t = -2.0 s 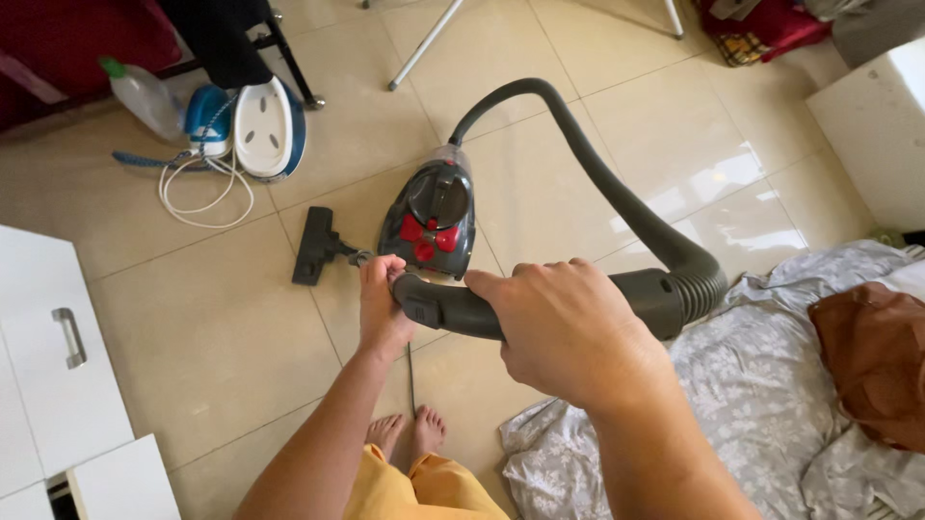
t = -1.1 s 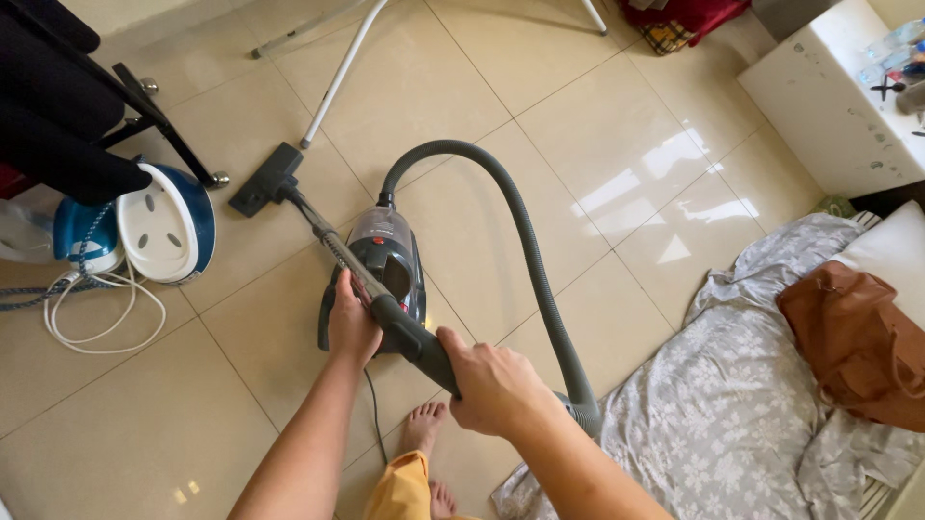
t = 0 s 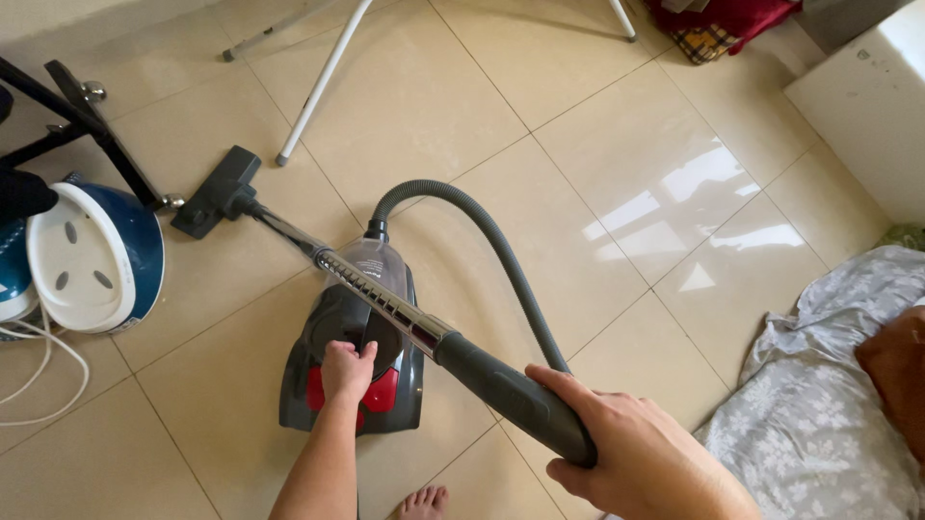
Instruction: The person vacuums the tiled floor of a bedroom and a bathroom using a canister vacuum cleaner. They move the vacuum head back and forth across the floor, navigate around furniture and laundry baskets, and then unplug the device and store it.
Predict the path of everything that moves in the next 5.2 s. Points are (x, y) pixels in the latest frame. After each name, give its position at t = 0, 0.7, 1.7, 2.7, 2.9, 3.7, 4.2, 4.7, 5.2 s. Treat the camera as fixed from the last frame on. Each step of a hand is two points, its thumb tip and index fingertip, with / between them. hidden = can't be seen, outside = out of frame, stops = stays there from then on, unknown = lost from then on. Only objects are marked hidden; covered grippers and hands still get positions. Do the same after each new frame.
grey and red vacuum canister: (357, 335) (352, 388) outside stops
vacuum wand with hose and floor head: (393, 308) (426, 350) (511, 462) (410, 319) (423, 322) outside outside outside outside
left hand: (374, 344)/(351, 349) (365, 391)/(332, 389) (359, 491)/(338, 477) (390, 432)/(377, 383) (390, 448)/(375, 394) outside outside outside outside
right hand: (558, 472)/(534, 372) outside/(564, 421) outside (421, 507)/(459, 387) (434, 513)/(483, 396) outside outside outside outside

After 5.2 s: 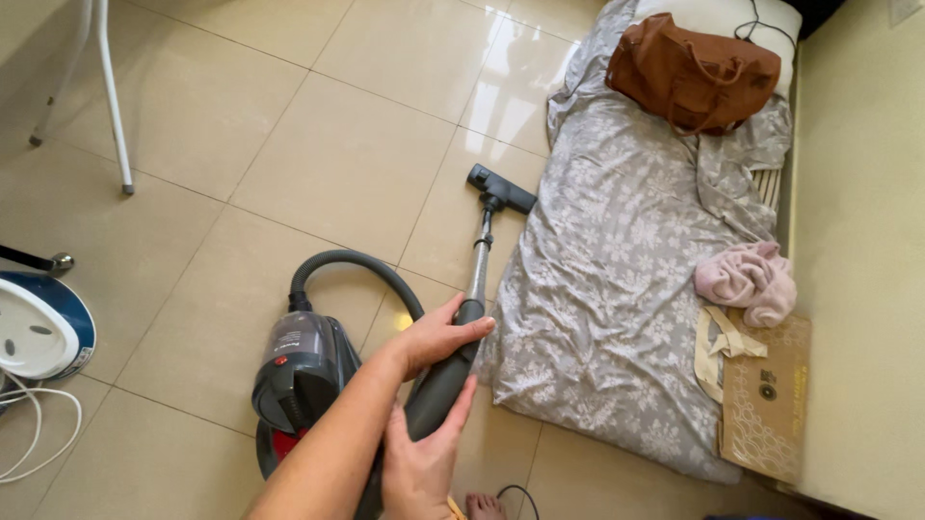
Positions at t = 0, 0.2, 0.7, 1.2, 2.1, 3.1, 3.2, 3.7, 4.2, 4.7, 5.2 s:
grey and red vacuum canister: (301, 387) (301, 387) (301, 387) (301, 387) (301, 387) (301, 387) (301, 387) (301, 387) (301, 387) (299, 392) (301, 431)
vacuum wand with hose and floor head: (474, 296) (482, 335) (472, 444) (471, 515) (526, 285) (492, 250) (498, 244) (399, 276) (322, 320) (316, 332) (312, 373)
left hand: (488, 322)/(466, 294) (492, 364)/(470, 334) (484, 496)/(466, 439) outside (474, 349)/(464, 337) (404, 349)/(390, 336) (396, 352)/(382, 341) (348, 370)/(327, 357) (315, 389)/(283, 385) (307, 385)/(277, 397) (320, 430)/(314, 445)
right hand: (395, 402)/(470, 374) (402, 474)/(474, 428) outside outside (487, 379)/(512, 357) (466, 313)/(471, 317) (468, 301)/(470, 310) (367, 415)/(381, 400) (334, 488)/(347, 455) (345, 517)/(355, 461) outside/(381, 505)

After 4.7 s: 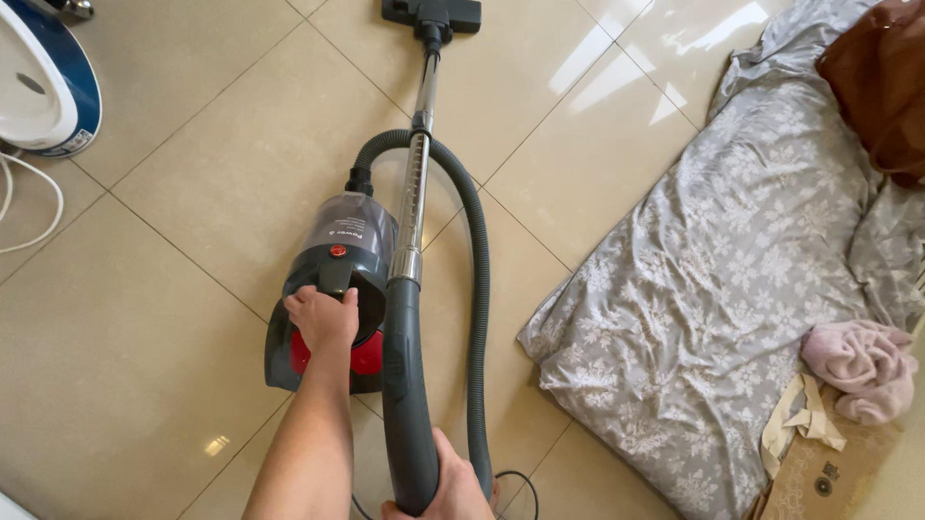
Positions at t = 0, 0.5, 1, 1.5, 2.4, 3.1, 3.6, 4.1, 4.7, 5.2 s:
grey and red vacuum canister: (337, 293) (327, 345) (298, 519) outside outside outside outside outside outside outside
vacuum wand with hose and floor head: (409, 238) (381, 288) (371, 468) outside outside outside outside outside outside outside
left hand: (352, 291)/(310, 290) (356, 353)/(338, 364) (323, 498)/(319, 513) outside outside outside outside outside outside outside
right hand: (390, 505)/(410, 426) outside/(422, 488) outside outside outside outside outside outside outside outside

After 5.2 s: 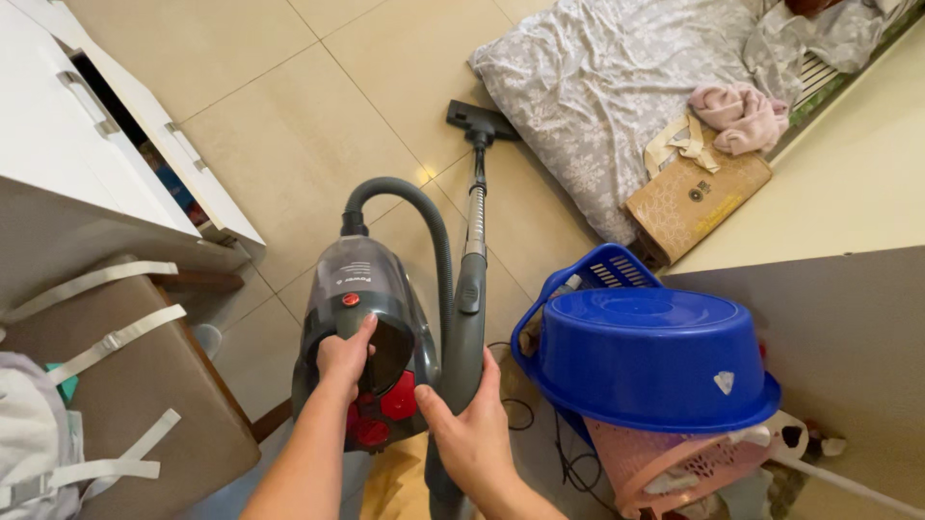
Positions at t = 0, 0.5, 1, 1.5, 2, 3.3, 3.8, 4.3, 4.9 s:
grey and red vacuum canister: (364, 341) (358, 399) (333, 471) (317, 513) outside outside outside outside outside
vacuum wand with hose and floor head: (476, 238) (465, 303) (436, 420) (408, 452) outside outside outside outside outside
left hand: (375, 321)/(369, 348) (376, 387)/(370, 411) (349, 463)/(343, 486) (342, 515)/outside outside outside outside outside outside
right hand: (421, 388)/(476, 341) (393, 476)/(439, 421) outside outside outside outside outside outside outside

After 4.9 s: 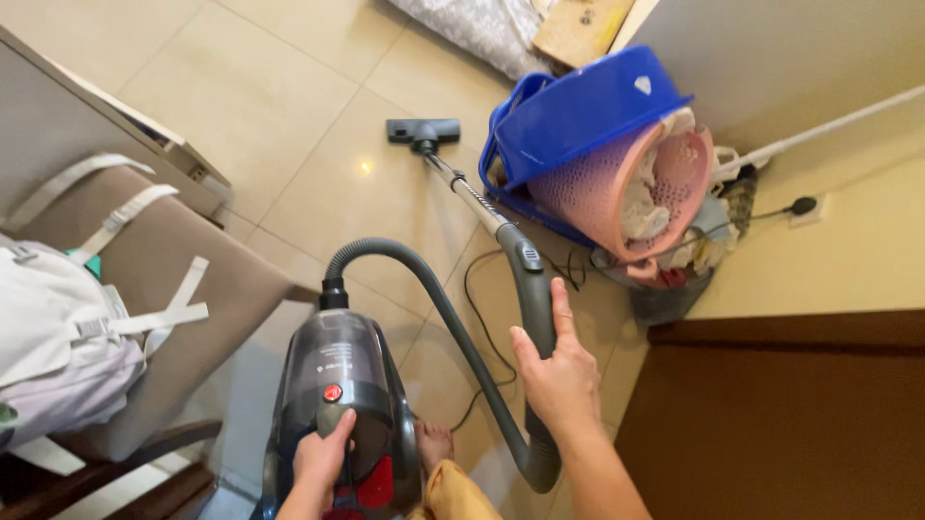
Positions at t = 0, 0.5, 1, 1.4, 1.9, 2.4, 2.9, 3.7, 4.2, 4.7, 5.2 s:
grey and red vacuum canister: (341, 412) (358, 379) (353, 387) (329, 433) (297, 485) (313, 477) (384, 393) (412, 375) stops
vacuum wand with hose and floor head: (496, 224) (506, 154) (464, 223) (430, 338) (368, 471) (396, 466) (422, 421) (404, 426) (461, 463) outside outside
left hand: (350, 416)/(348, 441) (367, 376)/(365, 400) (359, 382)/(355, 412) (345, 430)/(332, 452) (316, 488)/(299, 507) (346, 482)/(314, 478) (394, 424)/(381, 392) (417, 388)/(414, 360) (449, 408)/(440, 391) (485, 466)/(477, 451) outside
right hand: (515, 332)/(563, 279) (499, 240)/(536, 196) (443, 333)/(487, 279) (413, 494)/(461, 414) outside outside outside outside outside outside outside

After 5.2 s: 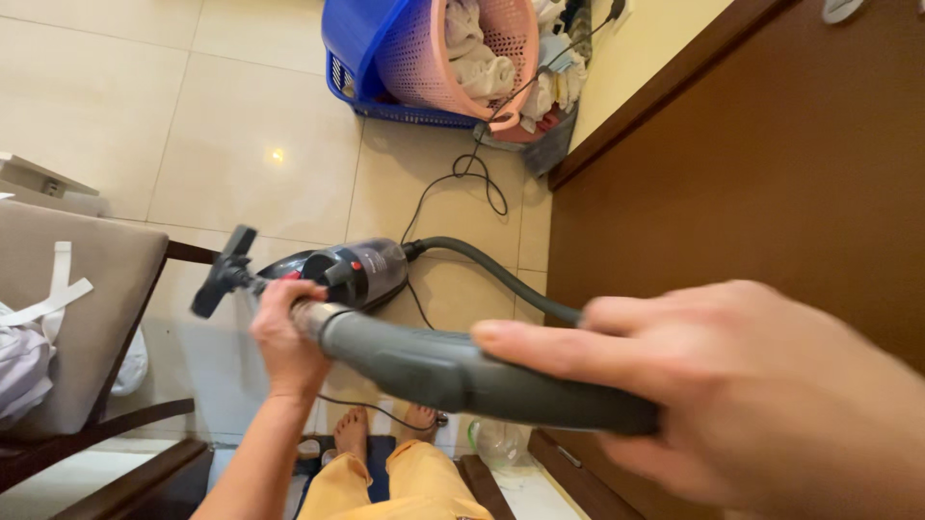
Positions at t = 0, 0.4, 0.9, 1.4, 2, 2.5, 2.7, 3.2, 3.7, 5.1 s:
vacuum wand with hose and floor head: (321, 321) (278, 385) (249, 408) (245, 419) (239, 408) (233, 398) (217, 412) (204, 360) (241, 325) (253, 287)
left hand: (324, 305)/(314, 292) (291, 361)/(281, 354) (258, 400)/(233, 374) (275, 415)/(232, 402) (267, 396)/(239, 384) (261, 398)/(234, 381) (250, 400)/(214, 391) (261, 344)/(232, 331) (284, 329)/(265, 310) (278, 280)/(265, 281)
right hand: (607, 431)/(502, 339) (478, 409)/(366, 372) (355, 397)/(274, 401) (342, 434)/(273, 427) (343, 391)/(261, 400) (302, 377)/(259, 384) (283, 393)/(237, 399) (297, 365)/(245, 346) (298, 261)/(259, 278) (279, 202)/(269, 207)

